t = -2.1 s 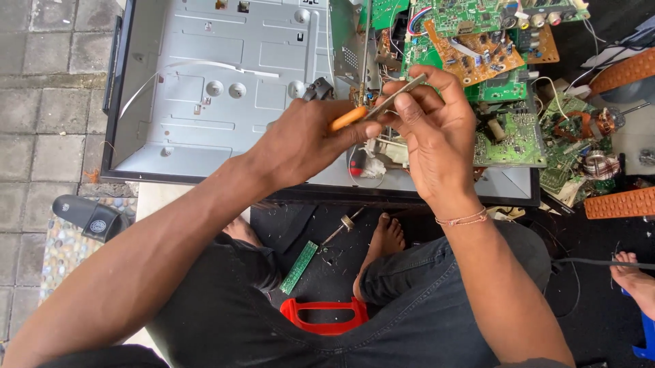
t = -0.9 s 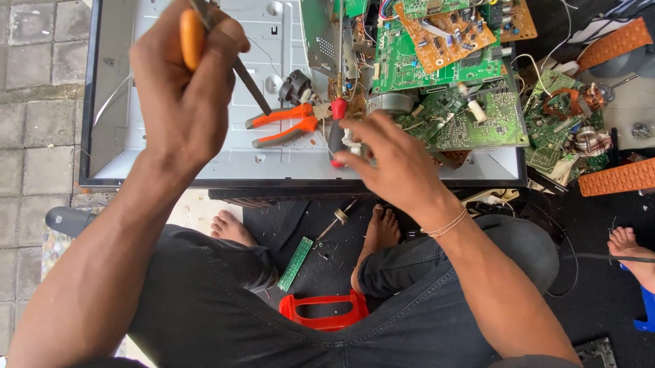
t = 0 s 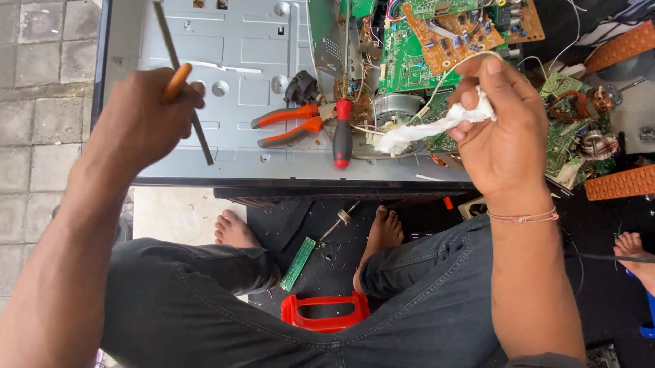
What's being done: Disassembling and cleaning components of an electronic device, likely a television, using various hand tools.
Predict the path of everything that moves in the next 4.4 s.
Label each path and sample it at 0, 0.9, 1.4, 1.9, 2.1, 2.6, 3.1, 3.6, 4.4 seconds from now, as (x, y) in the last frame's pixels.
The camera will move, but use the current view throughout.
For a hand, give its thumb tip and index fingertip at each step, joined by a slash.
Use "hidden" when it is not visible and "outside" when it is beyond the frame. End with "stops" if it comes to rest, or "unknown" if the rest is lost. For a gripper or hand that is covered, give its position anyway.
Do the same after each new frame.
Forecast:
orange-handled paintbrush: (173, 88) (262, 157) (235, 112) (251, 114) (251, 113) (255, 112) (243, 102) (237, 96) (278, 80)
flat metal file: (184, 84) (290, 154) (316, 129) (319, 134) (321, 135) (324, 141) (322, 142) (325, 218) (327, 232)
crumpled white tissue: (435, 126) (311, 240) stops
left hand: (204, 93)/(198, 107) (290, 167)/(290, 181) (315, 131)/(311, 126) (315, 128)/(312, 131) (319, 129)/(314, 131) (324, 139)/(318, 129) (308, 117)/(294, 129) (261, 103)/(252, 109) (301, 100)/(284, 95)
right hand: (493, 67)/(467, 75) (328, 258)/(322, 241) (334, 180)/(331, 184) (335, 182)/(342, 173) (337, 177)/(346, 170) (335, 176)/(338, 167) (335, 170)/(342, 172) (350, 218)/(357, 220) (357, 229)/(354, 224)

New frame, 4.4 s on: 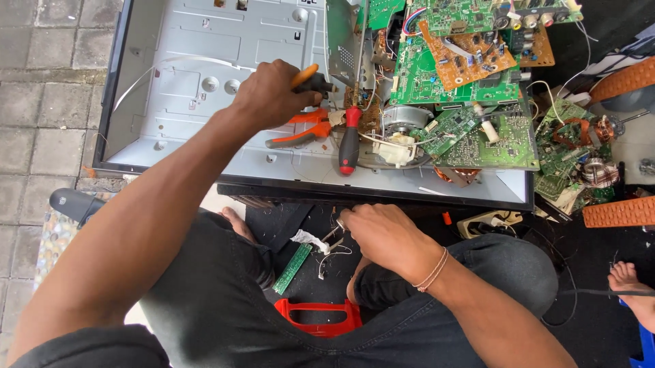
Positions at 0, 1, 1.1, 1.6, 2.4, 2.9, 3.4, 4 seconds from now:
orange-handled paintbrush: (297, 81) hidden hidden (256, 97) (263, 111) stops
flat metal file: (331, 234) (324, 219) stops
black plastic housing with brass disc: (315, 85) (389, 137) (394, 137) (463, 92) (479, 98) (480, 112) (471, 78) (414, 59)
long screwdriver with red and black handle: (354, 102) (354, 102) (354, 102) (354, 102) (370, 96) (366, 69) (255, 154) (311, 209)
left hand: (314, 102)/(297, 96) (341, 147)/(364, 130) (335, 147)/(371, 130) (285, 102)/(286, 89) (358, 117)/(321, 126) (312, 108)/(294, 118) (193, 258)/(199, 231) (274, 307)/(258, 295)
right hand: (360, 233)/(358, 228) (380, 176)/(388, 115) (379, 171)/(392, 113) (441, 125)/(471, 64) (444, 119)/(453, 85) (517, 76)/(462, 73) (478, 43)/(450, 43) (418, 13)/(399, 23)

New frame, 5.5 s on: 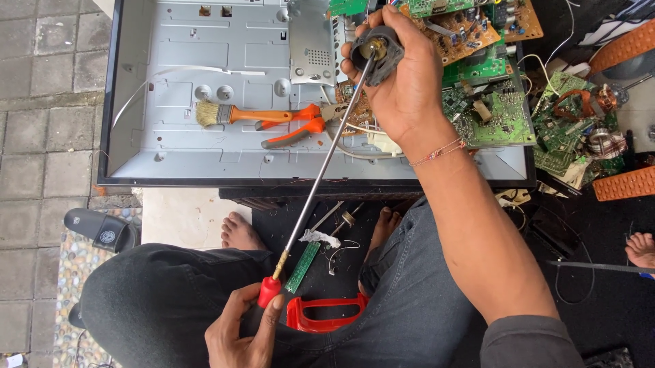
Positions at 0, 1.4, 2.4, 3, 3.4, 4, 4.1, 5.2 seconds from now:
black plastic housing with brass disc: (377, 54) (374, 61) (382, 59) (383, 57) (383, 58) (384, 56) (383, 57) (391, 55)
right hand: (393, 15)/(378, 26) (391, 20)/(378, 34) (401, 21)/(388, 36) (400, 21)/(388, 36) (399, 21)/(388, 35) (400, 20)/(390, 35) (399, 18)/(388, 35) (405, 16)/(367, 24)

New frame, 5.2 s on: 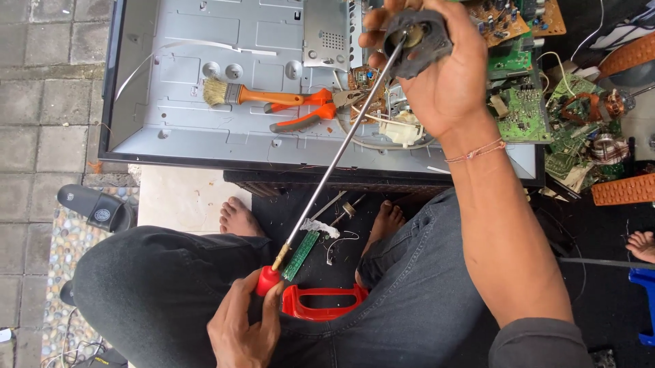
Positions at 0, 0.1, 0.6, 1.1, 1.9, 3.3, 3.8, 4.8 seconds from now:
black plastic housing with brass disc: (418, 42) (424, 47) (433, 69) (418, 71) (402, 82) (395, 84) (399, 87) (411, 81)
long screwdriver with red and black handle: (315, 194) (316, 198) (321, 206) (323, 208) (320, 224) (311, 223) stops
left hand: (281, 288)/(265, 274) (278, 290)/(262, 276) (278, 287)/(263, 270) (284, 293)/(269, 272) (261, 310)/(291, 334) (273, 312)/(272, 295) (272, 317)/(254, 290) (236, 297)/(274, 291)
right hand: outside/(395, 6) outside/(403, 6) (454, 5)/(443, 19) (440, 18)/(423, 21) (411, 22)/(410, 39) (406, 28)/(406, 38) (402, 39)/(406, 40) (421, 27)/(421, 35)

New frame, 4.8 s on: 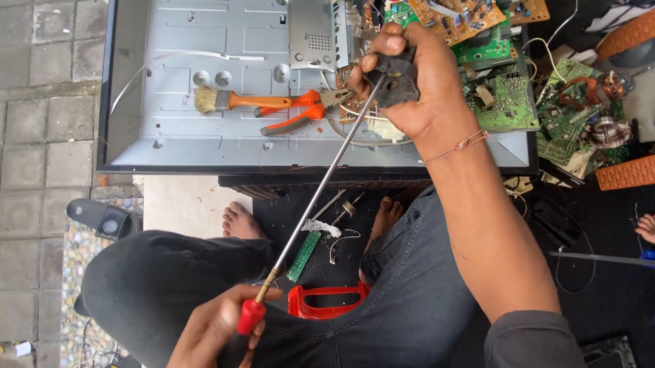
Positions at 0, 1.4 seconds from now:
left hand: (233, 300)/(272, 293) (221, 332)/(234, 292)

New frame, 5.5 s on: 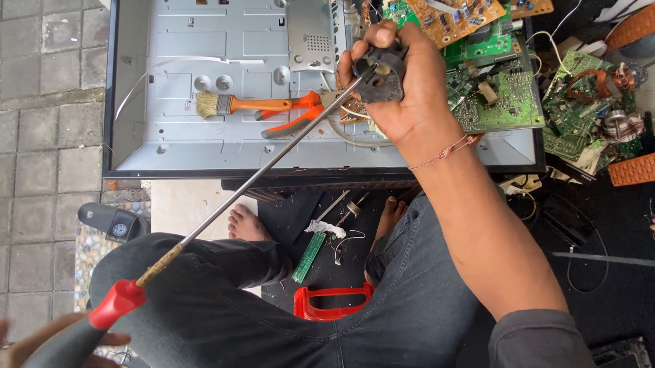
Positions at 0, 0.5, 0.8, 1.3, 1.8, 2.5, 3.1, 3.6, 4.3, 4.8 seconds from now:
black plastic housing with brass disc: (380, 75) (353, 59) (333, 46) (330, 33) (336, 30) (375, 78) (389, 74) (379, 68) (354, 62) (349, 75)
long screwdriver with red and black handle: hidden (181, 213) (178, 198) (147, 183) (172, 151) (215, 121) stops
small white plastic peg: hidden hidden hidden hidden hidden hidden hidden (401, 40) (375, 34) (394, 32)
right hand: (403, 20)/(396, 32) (369, 13)/(366, 20) outside/(340, 9) outside/(326, 12) outside (385, 33)/(365, 42) (402, 33)/(391, 29) (414, 40)/(393, 34) (383, 46)/(374, 24) (412, 26)/(391, 23)

